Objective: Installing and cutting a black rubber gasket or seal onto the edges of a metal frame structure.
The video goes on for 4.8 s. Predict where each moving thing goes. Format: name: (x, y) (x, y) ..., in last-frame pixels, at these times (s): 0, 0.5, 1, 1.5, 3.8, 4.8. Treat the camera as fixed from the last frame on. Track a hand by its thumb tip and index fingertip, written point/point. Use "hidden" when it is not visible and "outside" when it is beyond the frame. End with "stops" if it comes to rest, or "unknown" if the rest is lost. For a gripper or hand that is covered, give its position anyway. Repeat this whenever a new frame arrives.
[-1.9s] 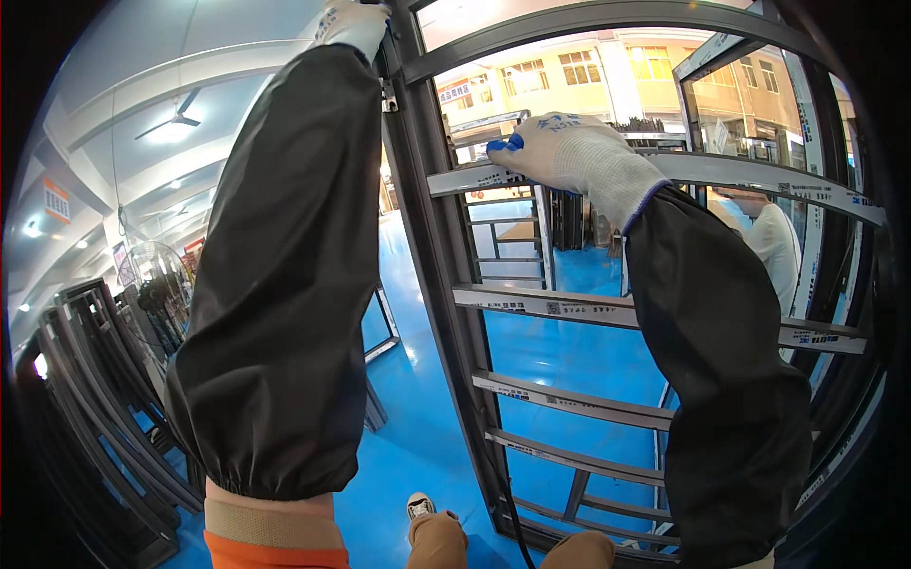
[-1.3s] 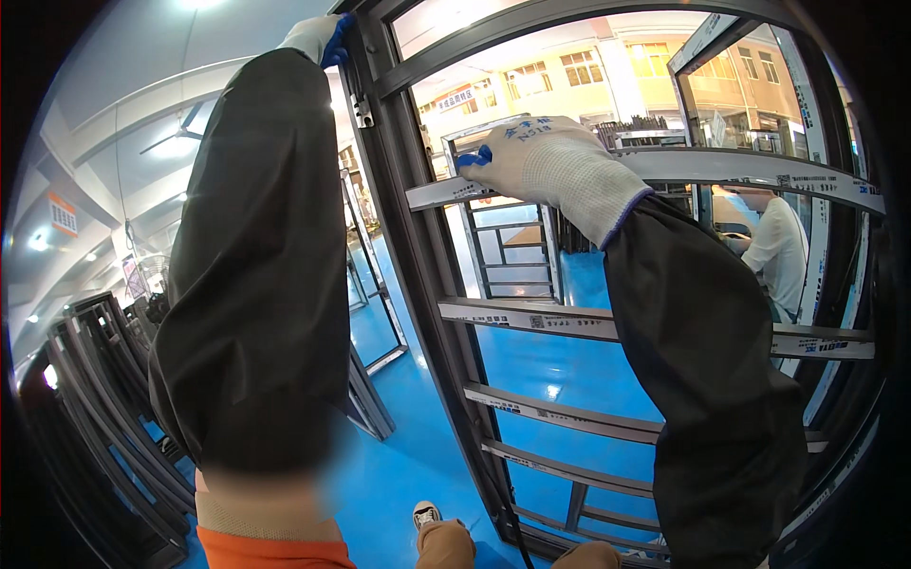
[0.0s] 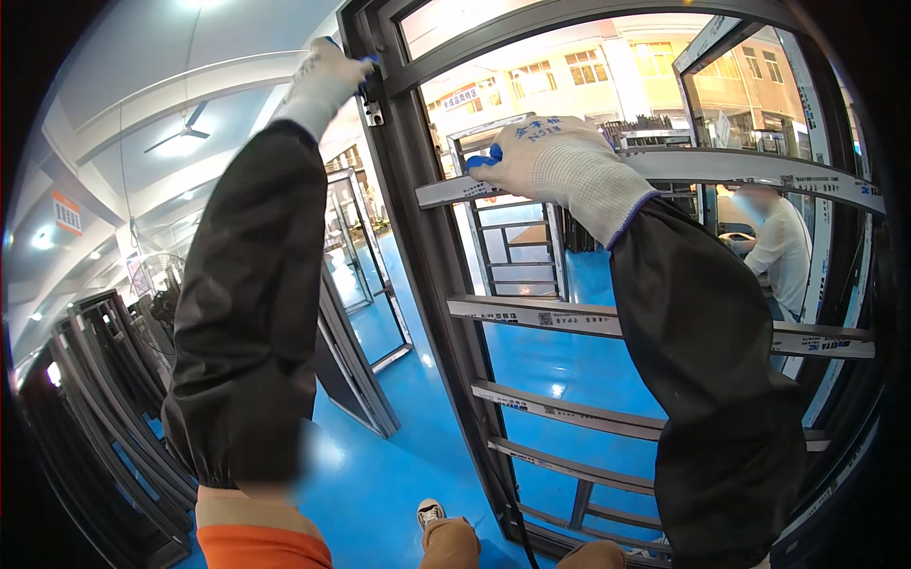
black rubber gasket strip: (430, 306) (426, 309) (420, 307) (426, 310) (423, 328) (436, 314)
left hand: (379, 61)/(343, 63) (379, 67)/(356, 65) (360, 44)/(350, 46) (361, 63)/(348, 51) (353, 65)/(352, 64) outside
right hand: (489, 165)/(520, 155) (481, 162)/(516, 152) (477, 156)/(513, 144) (478, 168)/(516, 148) (472, 183)/(489, 176) (493, 139)/(516, 124)

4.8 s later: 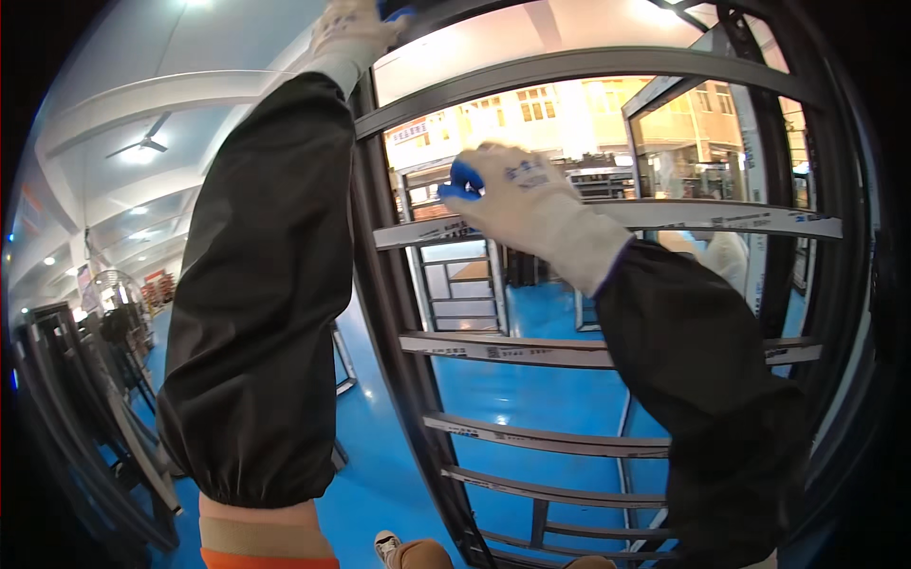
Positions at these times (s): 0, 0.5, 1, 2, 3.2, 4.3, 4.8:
black rubber gasket strip: (387, 349) outside outside outside outside outside outside
left hand: (379, 7)/outside outside outside outside outside outside outside
right hand: (448, 189)/(468, 173) (710, 2)/outside outside unknown

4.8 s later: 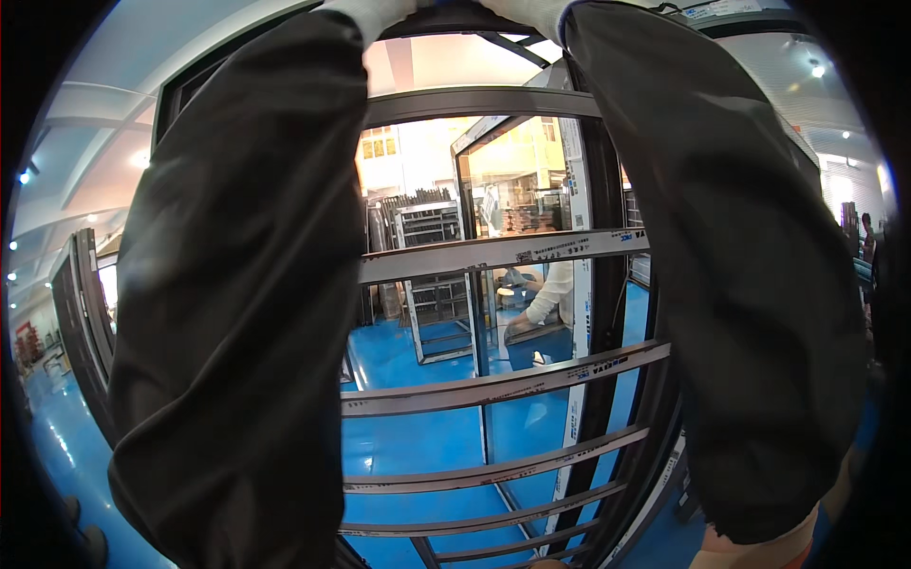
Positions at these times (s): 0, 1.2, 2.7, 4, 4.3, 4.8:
black rubber gasket strip: (453, 17) hidden outside (275, 497) (236, 462) (257, 485)
left hand: outside outside (139, 250)/(134, 228) (254, 475)/(232, 458) (240, 443)/(225, 429) (236, 435)/(222, 424)
right hand: outside outside (600, 131)/(608, 99) (298, 545)/(298, 504) (251, 495)/(257, 451) (287, 543)/(293, 511)

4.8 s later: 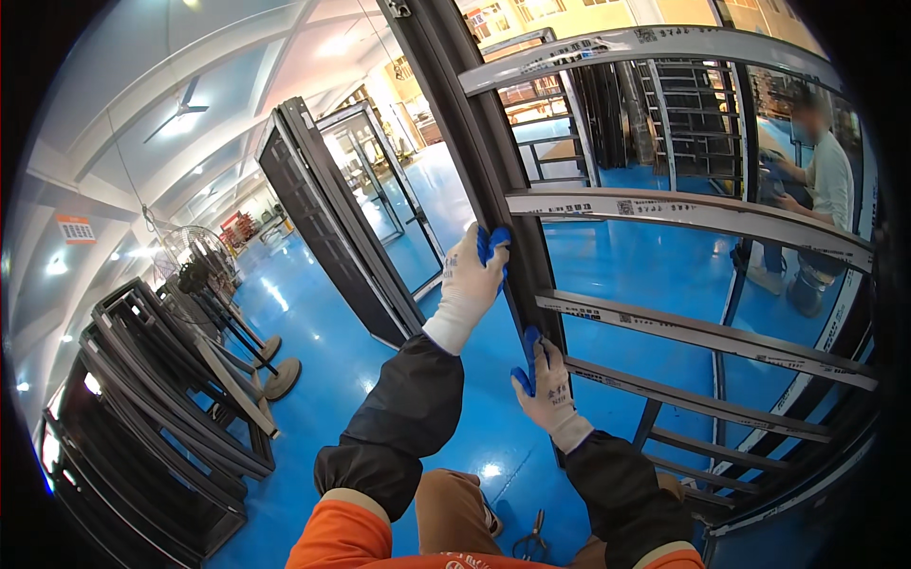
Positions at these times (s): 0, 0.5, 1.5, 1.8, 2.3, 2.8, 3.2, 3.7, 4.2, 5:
black rubber gasket strip: (518, 302) (508, 290) (543, 383) (540, 392) (546, 413) (544, 418) (548, 430) (543, 431) (572, 487) (569, 489)
large metal scissors: (534, 541) (534, 541) (534, 541) (534, 541) (534, 541) (534, 541) (534, 541) (534, 541) (534, 541) (563, 515)
left hand: (500, 245)/(483, 234) (496, 249)/(480, 239) (534, 360)/(521, 350) (528, 360)/(522, 347) (542, 404)/(532, 392) (538, 403)/(533, 394) (545, 418)/(539, 409) (529, 451)/(528, 438) (532, 538)/(519, 535) (558, 504)/(558, 506)
right hand: (515, 376)/(536, 341) (499, 362)/(525, 321) (543, 421)/(562, 388) (556, 436)/(570, 417) (555, 425)/(559, 420) (549, 442)/(558, 436) (555, 448)/(560, 446) (549, 445)/(553, 443) (577, 515)/(582, 503) (559, 541)/(572, 517)

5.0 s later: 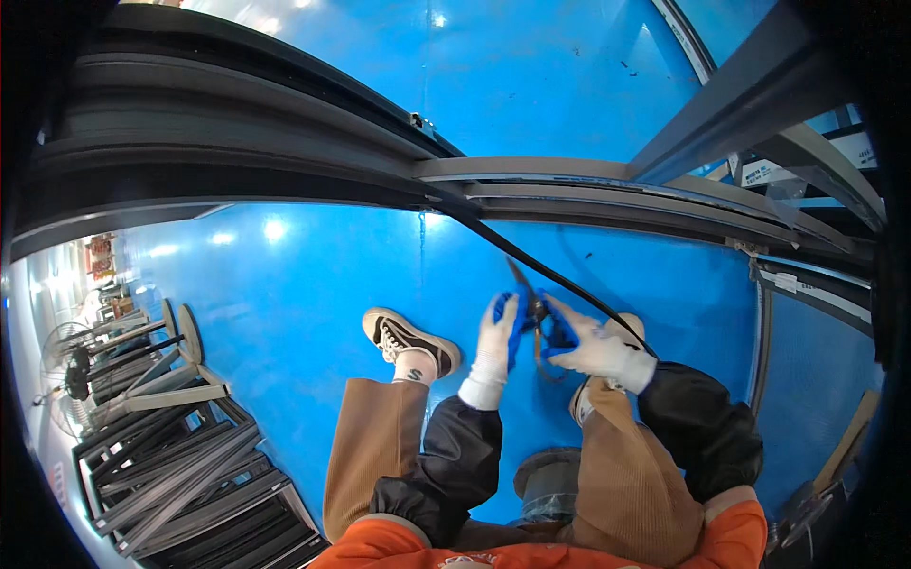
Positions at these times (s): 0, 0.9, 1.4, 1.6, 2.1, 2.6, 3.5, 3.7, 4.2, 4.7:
black rubber gasket strip: (520, 256) (528, 217) (530, 216) (534, 210) (473, 267) (459, 261) (451, 270) stops
large metal scissors: (535, 310) (498, 285) (493, 281) (495, 286) (554, 288) (526, 287) (520, 297) (507, 299) (512, 291) (515, 280)
left hand: (515, 292)/(517, 291) (469, 211)/(475, 197) (472, 216)/(475, 192) (476, 232)/(481, 203) (452, 258)/(473, 238) (452, 292)/(453, 254) (445, 299)/(450, 263) stops
right hand: (551, 360)/(551, 301) (505, 283)/(469, 310) (494, 266)/(467, 304) (497, 275)/(469, 311) (562, 335)/(553, 289) (536, 340)/(545, 282) (534, 357)/(534, 292) (512, 360)/(531, 293) (516, 345)/(535, 287) (523, 321)/(527, 281)

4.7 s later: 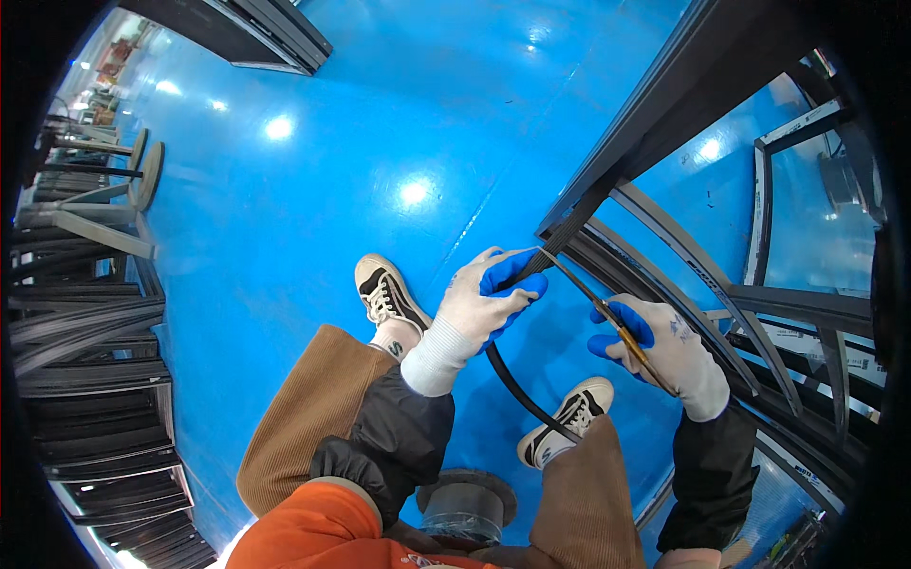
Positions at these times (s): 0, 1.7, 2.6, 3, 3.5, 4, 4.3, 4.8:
black rubber gasket strip: (532, 266) (559, 189) (562, 193) (565, 198) (576, 146) (536, 137) (538, 134) (511, 139)
large metal scissors: (606, 313) hidden hidden hidden (628, 334) stops
left hand: (527, 296)/(528, 257) (545, 240)/(526, 202) (543, 238)/(531, 206) (559, 246)/(540, 203) (546, 221)/(497, 170) (531, 202)/(507, 141) (535, 198)/(523, 162) (537, 194)/(527, 166)
right hand: (600, 351)/(607, 318) (575, 222)/(563, 204) (593, 241)/(580, 208) (596, 257)/(615, 221) (579, 191)/(598, 153) (569, 198)/(593, 154) (581, 194)/(598, 151) (644, 169)/(634, 151)

